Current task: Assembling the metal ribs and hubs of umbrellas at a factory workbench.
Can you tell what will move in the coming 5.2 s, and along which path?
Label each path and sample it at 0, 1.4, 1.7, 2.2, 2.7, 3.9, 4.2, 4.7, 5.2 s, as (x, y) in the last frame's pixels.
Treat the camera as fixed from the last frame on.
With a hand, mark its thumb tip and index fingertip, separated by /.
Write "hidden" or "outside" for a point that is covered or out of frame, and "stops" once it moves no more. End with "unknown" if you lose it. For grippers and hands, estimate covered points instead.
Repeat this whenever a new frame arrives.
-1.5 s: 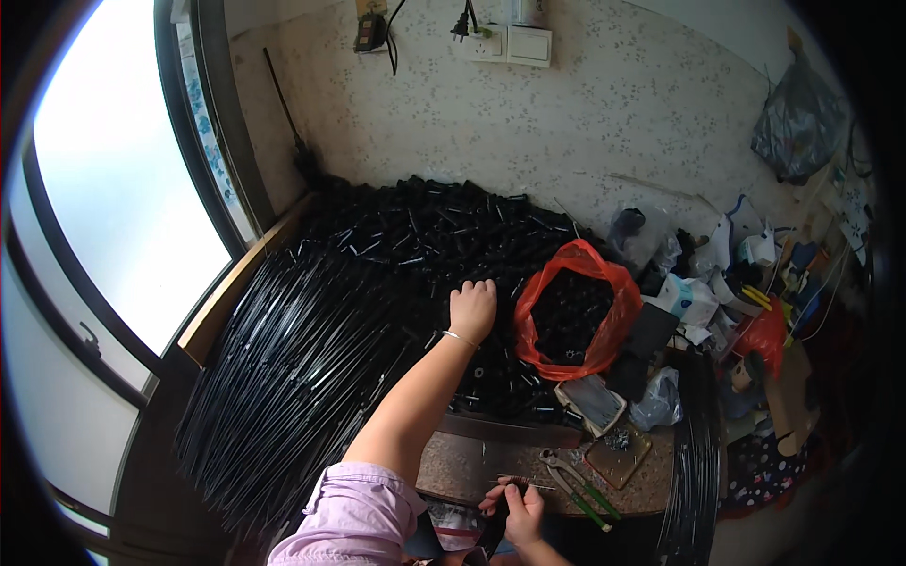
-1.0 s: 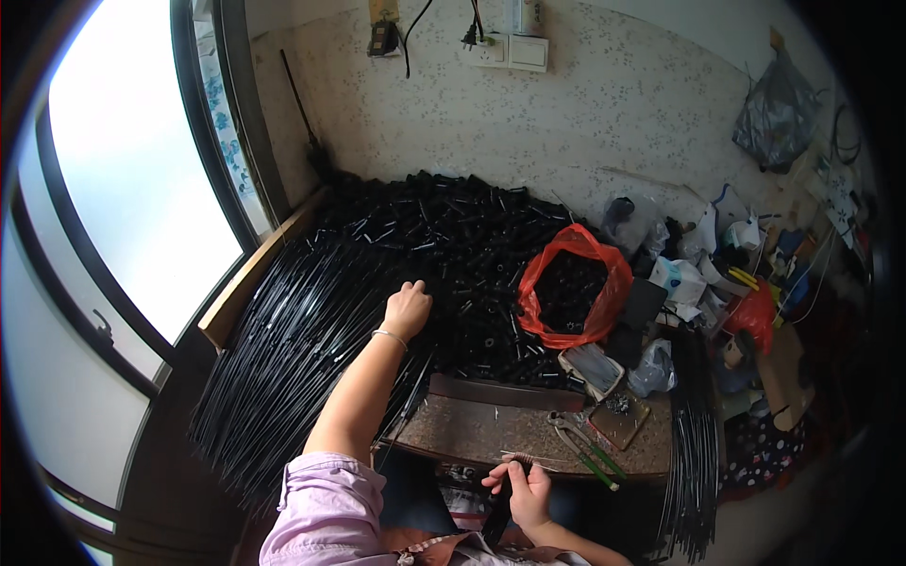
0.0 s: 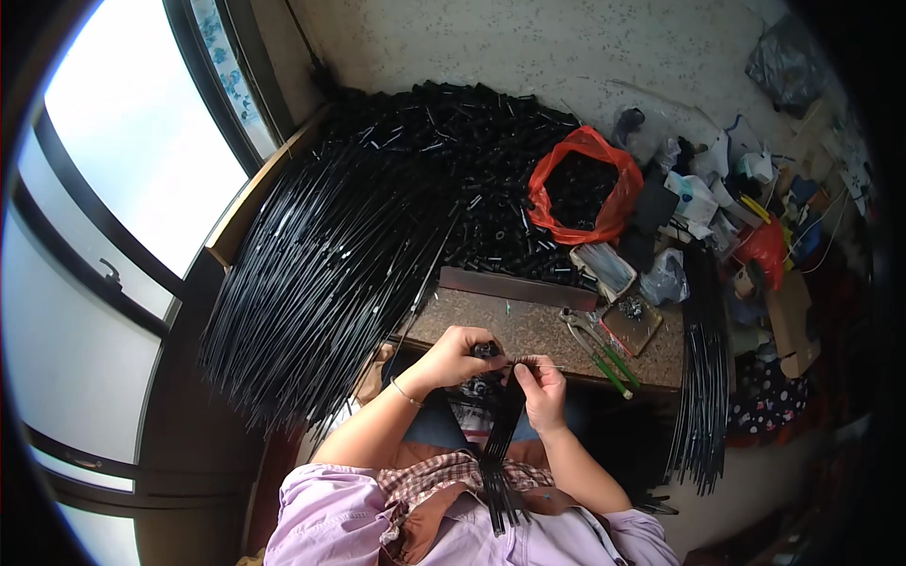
long black plastic runner hub: (486, 350) (458, 351) (461, 347) (463, 354) (475, 360) (511, 333) (505, 335) (500, 341) (524, 353)
left hand: (505, 363)/(503, 355) (491, 366)/(493, 354) (492, 362)/(495, 349) (496, 366)/(499, 345) (504, 368)/(504, 352) (515, 343)/(525, 326) (504, 341)/(507, 328) (506, 346)/(494, 343) (516, 389)/(511, 360)
right hand: (518, 367)/(517, 364) (516, 366)/(523, 360) (515, 367)/(521, 360) (515, 367)/(523, 360) (514, 364)/(514, 363) (510, 377)/(503, 374) (506, 376)/(497, 374) (507, 377)/(495, 371) (522, 382)/(512, 374)

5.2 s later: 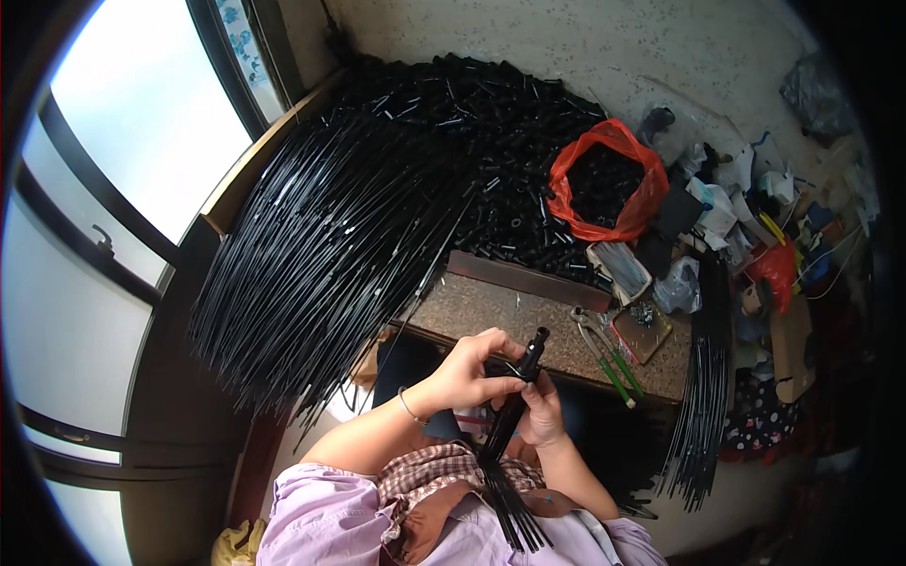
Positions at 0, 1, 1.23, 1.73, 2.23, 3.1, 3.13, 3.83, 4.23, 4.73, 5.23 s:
bundle of black umbrella ribs: (494, 446) (515, 376) (492, 378) (494, 383) (495, 384) (503, 351) (507, 354) (435, 341) (453, 334) (459, 320) (470, 320)
green-handled pincers: (606, 355) (606, 355) (606, 355) (606, 355) (606, 355) (594, 352) (591, 352) (549, 386) (549, 385) (565, 372) (569, 373)
long black plastic runner hub: (532, 354) (542, 335) (513, 354) (509, 338) (508, 349) (526, 342) (532, 345) (453, 311) (484, 310) (491, 303) (497, 296)
left hand: (521, 392)/(518, 360) (534, 396)/(530, 333) (512, 392)/(510, 366) (518, 391)/(521, 354) (515, 382)/(515, 370) (538, 370)/(531, 356) (542, 372)/(538, 350) (497, 413)/(480, 261) (516, 413)/(498, 297) (509, 425)/(505, 302) (515, 419)/(508, 305)
right hand: (528, 384)/(517, 374) (523, 372)/(532, 352) (500, 390)/(508, 374) (500, 374)/(518, 366) (504, 377)/(530, 356) (596, 403)/(603, 373) (592, 402)/(598, 375) (582, 447)/(589, 439) (546, 435)/(562, 391) (560, 416)/(579, 374) (571, 405)/(587, 374)

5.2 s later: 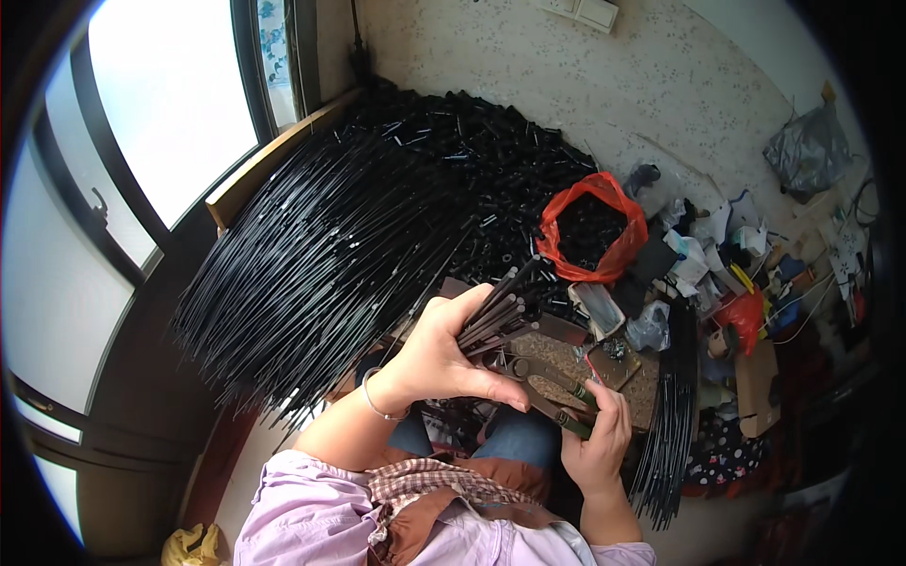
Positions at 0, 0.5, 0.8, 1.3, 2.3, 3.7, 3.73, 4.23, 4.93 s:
bundle of black umbrella ribs: (487, 330) (494, 324) (471, 340) (445, 326) (459, 345) (476, 352) (472, 349) (477, 346) (475, 334)
green-handled pincers: (553, 393) (512, 419) (528, 408) (574, 377) (553, 399) (534, 411) (545, 403) (553, 396) (543, 401)
long black plastic runner hub: (510, 312) (516, 307) (490, 309) (457, 305) (470, 314) (505, 335) (499, 333) (507, 325) (499, 307)
left hand: (521, 417)/(519, 321) (528, 379)/(516, 336) (533, 385)/(513, 338) (495, 353)/(478, 329) (484, 373)/(484, 354) (527, 399)/(520, 340) (526, 405)/(518, 339) (533, 405)/(518, 328) (533, 398)/(511, 343)
right hand: (555, 420)/(573, 392) (505, 460)/(488, 442) (506, 440)/(513, 424) (568, 450)/(567, 416) (572, 447)/(581, 432) (526, 459)/(532, 426) (541, 442)/(554, 410) (550, 422)/(573, 389) (549, 432)/(562, 409)

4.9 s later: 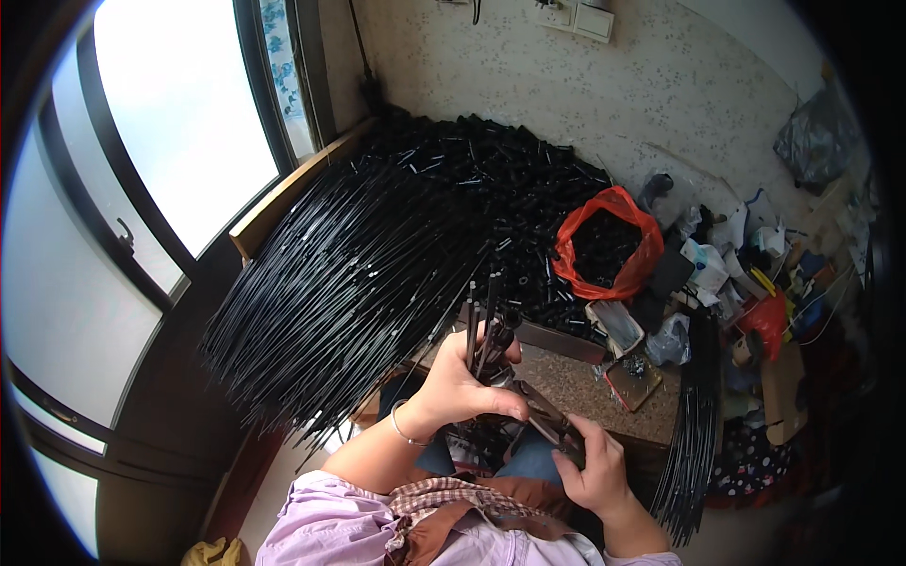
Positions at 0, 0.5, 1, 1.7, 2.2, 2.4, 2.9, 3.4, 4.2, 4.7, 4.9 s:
bundle of black umbrella ribs: (481, 359) (497, 370) (508, 369) (511, 375) (559, 401) (538, 408) (539, 418) (485, 375) (504, 378) (484, 387) (479, 386)
green-handled pincers: (552, 422) (544, 447) (524, 434) (616, 351) (660, 381) (652, 388) (657, 402) (540, 450) (565, 443) (547, 445) (553, 445)
long black plastic runner hub: (504, 333) (527, 352) (513, 344) (521, 373) (588, 389) (564, 397) (559, 410) (502, 352) (541, 369) (505, 369) (499, 368)
left hand: (537, 420)/(518, 366) (545, 417)/(521, 382) (553, 404)/(534, 370) (555, 414)/(549, 379) (593, 429)/(588, 365) (577, 441)/(573, 375) (576, 462)/(589, 381) (528, 423)/(528, 363) (551, 405)/(529, 380) (548, 411)/(522, 391) (548, 419)/(514, 397)
right hand: (561, 452)/(574, 429) (557, 480)/(525, 452) (510, 462)/(512, 461) (634, 375)/(640, 367) (578, 416)/(597, 402) (564, 428)/(585, 408) (551, 433)/(585, 405) (539, 483)/(528, 477) (565, 472)/(562, 429) (538, 478)/(545, 433) (543, 475)/(554, 431)

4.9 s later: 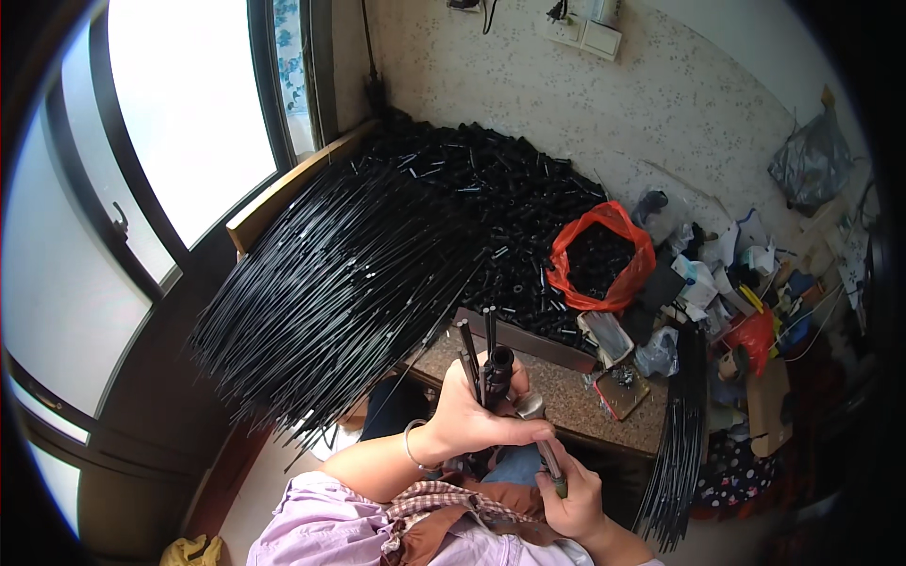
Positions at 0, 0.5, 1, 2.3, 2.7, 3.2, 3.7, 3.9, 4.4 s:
bundle of black umbrella ribs: (480, 388) (484, 381) (407, 382) (537, 427) (552, 435) (576, 428) (521, 447) (503, 454) (509, 460)
green-handled pincers: (546, 449) (555, 430) (577, 405) (587, 400) stops
long black plastic runner hub: (500, 371) (506, 367) (415, 380) hidden hidden hidden hidden hidden hidden
short black plastic top hub: hidden hidden hidden hidden hidden hidden (557, 398) (541, 417) (549, 421)
left hand: (547, 421)/(513, 399) (545, 407)/(531, 373) (461, 405)/(444, 393) (569, 414)/(566, 396) (602, 321)/(605, 311) (593, 275)/(595, 271) (548, 398)/(554, 389) (526, 411)/(539, 406) (542, 418)/(549, 401)
right hand: (537, 477)/(549, 434) (547, 461)/(555, 425) (576, 427)/(596, 417) (580, 408)/(578, 405) (589, 411)/(586, 406) (622, 396)/(613, 388) (563, 423)/(560, 408) (547, 430)/(549, 413) (561, 431)/(549, 409)

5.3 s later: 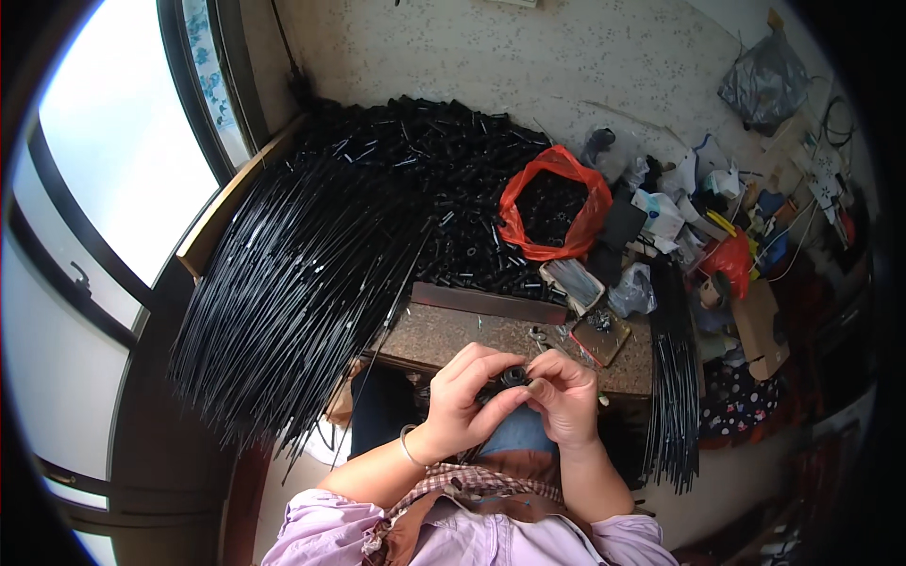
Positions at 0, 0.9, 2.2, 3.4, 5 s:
bundle of black umbrella ribs: (488, 403) (499, 430) (435, 417) (446, 434) (478, 418)
green-handled pincers: (549, 345) (549, 345) (496, 428) (510, 423) (507, 406)
short black plastic top hub: (514, 376) (499, 388) hidden (457, 358) (473, 356)
left hand: (529, 395)/(517, 360) (504, 397)/(507, 389) (427, 351)/(475, 321) (508, 419)/(492, 342) (524, 368)/(508, 335)
right hand: (526, 388)/(527, 379) (510, 405)/(526, 391) (546, 460)/(523, 456) (509, 465)/(505, 440) (502, 443)/(497, 441)

